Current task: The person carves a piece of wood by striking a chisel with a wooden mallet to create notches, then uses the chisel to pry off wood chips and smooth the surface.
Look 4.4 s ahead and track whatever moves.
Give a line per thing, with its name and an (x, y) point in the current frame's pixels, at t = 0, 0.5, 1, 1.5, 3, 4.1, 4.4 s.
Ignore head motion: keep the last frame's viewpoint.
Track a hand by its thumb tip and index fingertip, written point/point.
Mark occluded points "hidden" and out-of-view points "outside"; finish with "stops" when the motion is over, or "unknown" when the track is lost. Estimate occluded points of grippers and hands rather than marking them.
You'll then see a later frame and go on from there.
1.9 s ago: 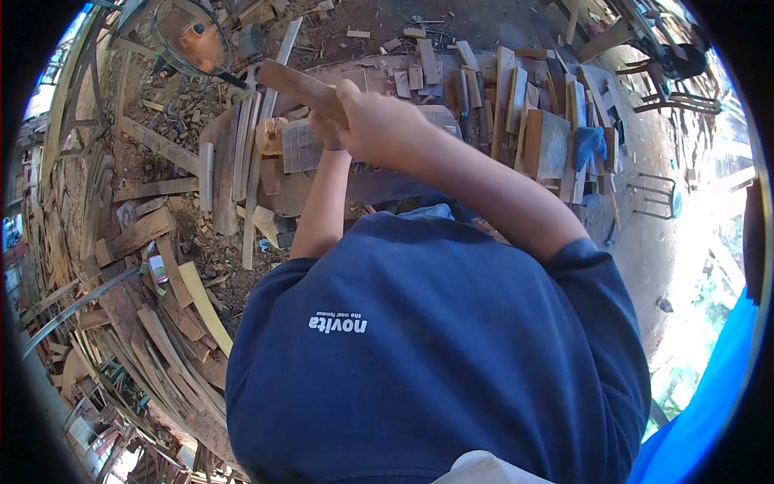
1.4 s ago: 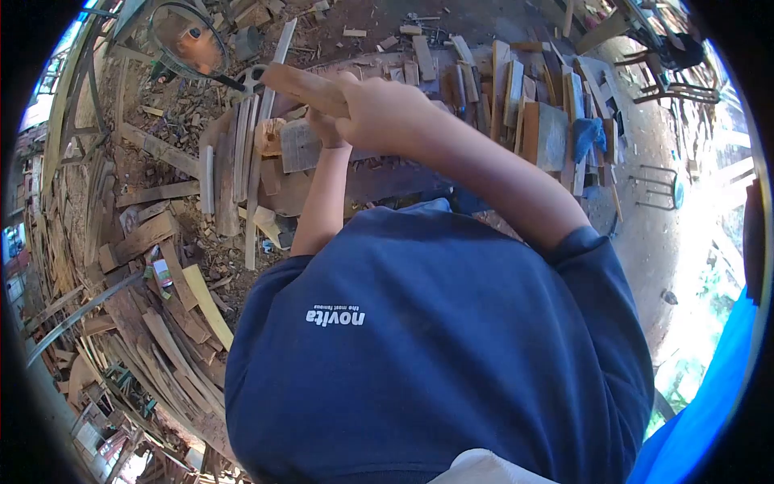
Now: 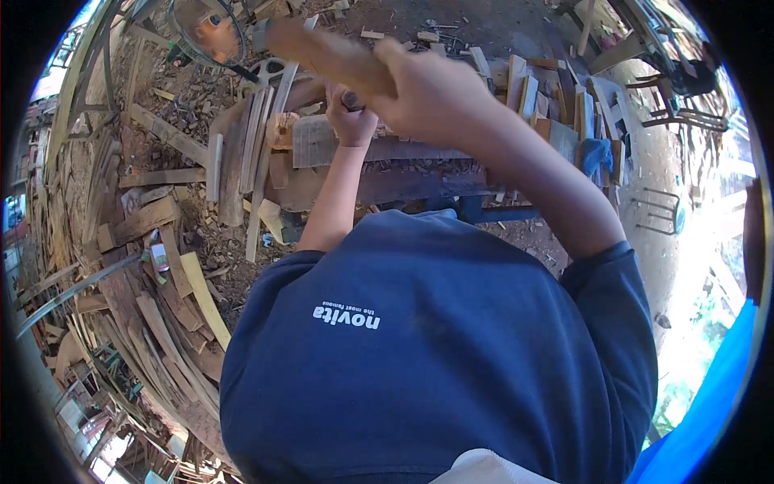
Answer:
rectangular wooden block mallet: (333, 58) (286, 26) (416, 36) (370, 88) (455, 131) (442, 137) (443, 138)
chisel with round wooden handle: (351, 102) (355, 99) (359, 99) hidden (308, 144) (297, 157) (299, 152)
left hand: (371, 89)/(358, 84) (375, 95)/(363, 95) (374, 87)/(364, 88) (377, 90)/(365, 84) (325, 123)/(319, 132) (310, 151)/(304, 156) (352, 151)/(333, 133)
right hand: (375, 100)/(392, 74) (343, 90)/(365, 49) (385, 74)/(411, 39) (393, 131)/(412, 115) (455, 157)/(469, 158) (446, 166)/(462, 162) (447, 166)/(463, 164)

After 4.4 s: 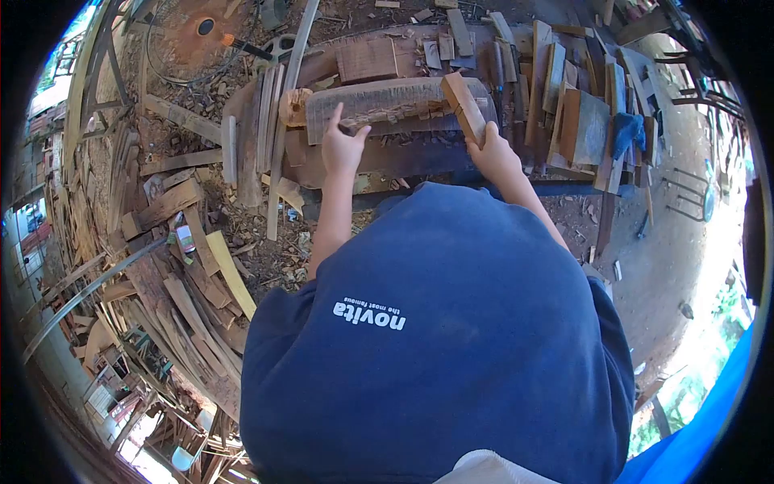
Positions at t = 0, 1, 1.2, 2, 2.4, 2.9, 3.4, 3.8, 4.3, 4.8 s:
chisel with round wooden handle: (309, 131) (318, 104) (342, 98) (347, 90) (348, 91) (345, 93) (352, 88) stops
left hand: (366, 126)/(345, 108) (324, 75)/(333, 90) (357, 74)/(351, 82) (369, 74)/(364, 80) (369, 72)/(363, 79) (366, 75)/(358, 81) (375, 71)/(366, 75) (377, 70)/(371, 76) stops

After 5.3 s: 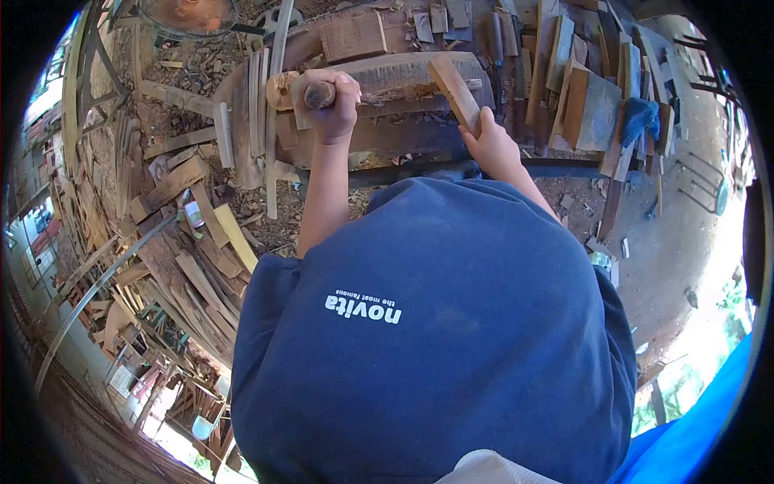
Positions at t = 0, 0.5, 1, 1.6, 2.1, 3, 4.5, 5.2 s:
rectangular wooden block mallet: (456, 93) (455, 95) (456, 95) (456, 96) (454, 98) (295, 123) (284, 103) (436, 95)
chisel with round wooden handle: (319, 96) (315, 98) (316, 99) (326, 87) (338, 85) (334, 107) (335, 89) (328, 98)
left hand: (344, 74)/(338, 81) (339, 76)/(334, 84) (339, 78)/(334, 86) (351, 73)/(344, 77) (358, 75)/(349, 78) (357, 87)/(343, 92) (355, 82)/(343, 86) (340, 83)/(335, 94)
right hand: (463, 129)/(482, 124) (460, 129)/(480, 125) (460, 129)/(481, 125) (460, 129)/(480, 126) (461, 131)/(481, 123) (363, 159)/(367, 108) (244, 168)/(260, 104) (447, 146)/(475, 138)

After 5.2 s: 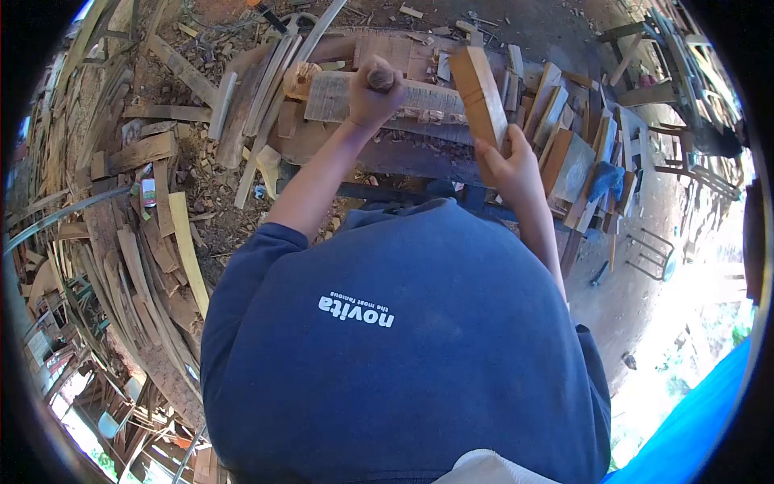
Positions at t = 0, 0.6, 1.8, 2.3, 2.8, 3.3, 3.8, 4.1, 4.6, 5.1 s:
rectangular wooden block mallet: (480, 100) (469, 137) (466, 141) (468, 127) (374, 79) (377, 67) (383, 55) (472, 24) (497, 43) (384, 69)
left hand: (395, 71)/(388, 77) (393, 68)/(382, 72) (407, 75)/(402, 80) (399, 71)/(393, 74) (410, 79)/(401, 79) (410, 74)/(399, 71) (412, 78)/(399, 77) (411, 78)/(398, 75) (398, 71)/(391, 73) (396, 73)/(395, 69)
right hand: (481, 139)/(497, 143) (466, 171)/(485, 168) (464, 175)/(481, 171) (466, 161)/(485, 157) (413, 122)/(432, 92) (408, 110)/(428, 81) (415, 99)/(436, 75) (428, 28)/(455, 7) (491, 12)/(531, 18) (409, 112)/(432, 93)

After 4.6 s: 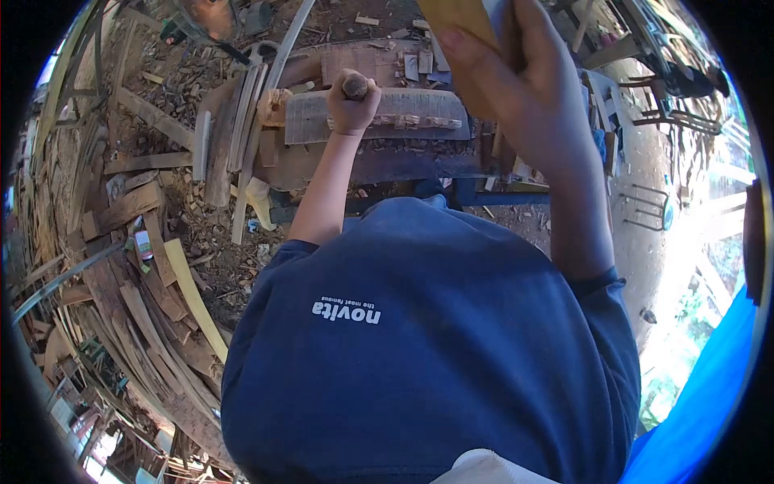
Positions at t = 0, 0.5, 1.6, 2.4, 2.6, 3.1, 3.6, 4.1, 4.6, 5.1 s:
rectangular wooden block mallet: (466, 36) (357, 81) (444, 125) (434, 29) (359, 97) (351, 98) (344, 62) (345, 15) (385, 17) (495, 146)
chisel with round wooden handle: (354, 87) hidden (341, 119) (359, 108) hidden hidden hidden (364, 97) (378, 107) (330, 131)
left hand: (369, 80)/(362, 84) (367, 83)/(365, 79) (361, 103)/(352, 105) (380, 99)/(371, 98) (385, 101)/(371, 100) (381, 98)/(368, 94) (365, 82)/(361, 75) (384, 89)/(369, 86) (396, 98)/(385, 96) (341, 129)/(337, 127)
right hand: (457, 9)/(491, 7) (390, 118)/(407, 96) (445, 154)/(461, 151) (435, 85)/(458, 67) (393, 126)/(410, 92) (384, 135)/(393, 102) (374, 98)/(392, 67) (389, 72)/(407, 38) (404, 24)/(429, 9) (492, 170)/(506, 180)

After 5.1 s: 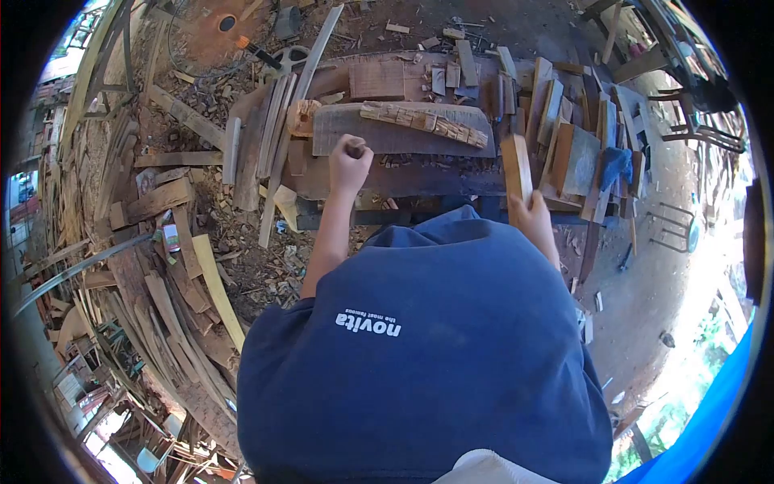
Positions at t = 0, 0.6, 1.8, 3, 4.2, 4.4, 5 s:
rectangular wooden block mallet: (518, 169) (502, 194) (519, 186) (509, 166) (474, 147) stops
chisel with round wooden handle: (354, 149) (365, 104) (443, 128) (341, 109) (413, 84) (418, 85) (414, 78)
notched strip of wood: (423, 123) (439, 119) (436, 125) (422, 168) (426, 140) (426, 137) (425, 134)
left hand: (366, 148)/(361, 145) (388, 109)/(360, 103) (438, 141)/(442, 117) (368, 93)/(359, 92) (449, 83)/(426, 82) (449, 88)/(426, 81) (436, 96)/(425, 73)
right hand: (513, 194)/(527, 204) (501, 218)/(512, 220) (514, 200)/(518, 209) (523, 197)/(479, 180) (492, 163)/(438, 181) stops

